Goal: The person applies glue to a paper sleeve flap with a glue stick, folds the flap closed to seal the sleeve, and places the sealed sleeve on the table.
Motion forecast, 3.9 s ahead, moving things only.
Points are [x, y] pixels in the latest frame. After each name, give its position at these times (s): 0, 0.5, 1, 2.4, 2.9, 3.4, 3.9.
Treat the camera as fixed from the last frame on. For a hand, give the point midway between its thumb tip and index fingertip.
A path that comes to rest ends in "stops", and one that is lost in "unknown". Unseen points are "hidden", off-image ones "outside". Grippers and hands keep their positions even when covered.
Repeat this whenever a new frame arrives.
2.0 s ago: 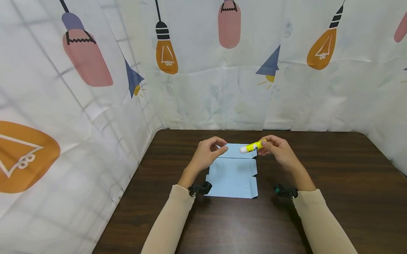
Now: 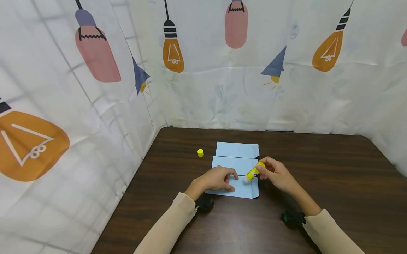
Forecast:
right hand: [252, 169] [250, 171] [247, 175] [252, 179] [252, 179] [252, 179] [252, 175]

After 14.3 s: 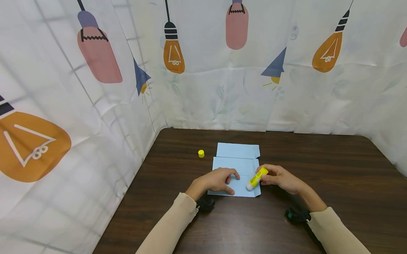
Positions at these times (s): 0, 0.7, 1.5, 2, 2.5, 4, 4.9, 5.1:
yellow glue stick: [257, 179] [257, 183] [260, 177] [266, 170] [272, 163] stops
left hand: [231, 189] [231, 190] [231, 190] [231, 190] [233, 186] [249, 187] [253, 184] [252, 183]
right hand: [254, 177] [254, 182] [257, 174] [266, 168] [274, 161] stops

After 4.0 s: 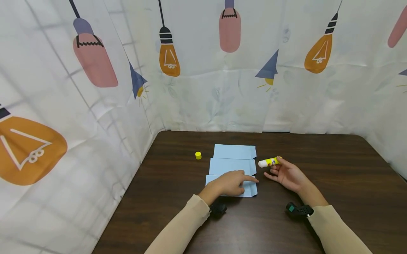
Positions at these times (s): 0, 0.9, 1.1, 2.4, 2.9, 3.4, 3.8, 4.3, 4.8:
left hand: [245, 187] [249, 184] [247, 183] [242, 189] [241, 187] [240, 184] [241, 185] [241, 191] [240, 195]

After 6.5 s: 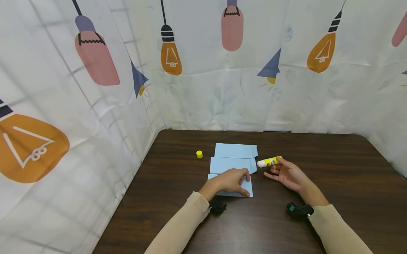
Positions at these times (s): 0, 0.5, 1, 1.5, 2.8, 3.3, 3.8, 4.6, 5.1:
yellow glue stick: [269, 162] [269, 160] [265, 155] [262, 151] [255, 154] [254, 154] stops
left hand: [244, 190] [236, 171] [229, 163] [228, 163] [226, 168] stops
right hand: [271, 160] [270, 158] [267, 152] [263, 148] [253, 151] [251, 150] [251, 150] [251, 150] [247, 153]

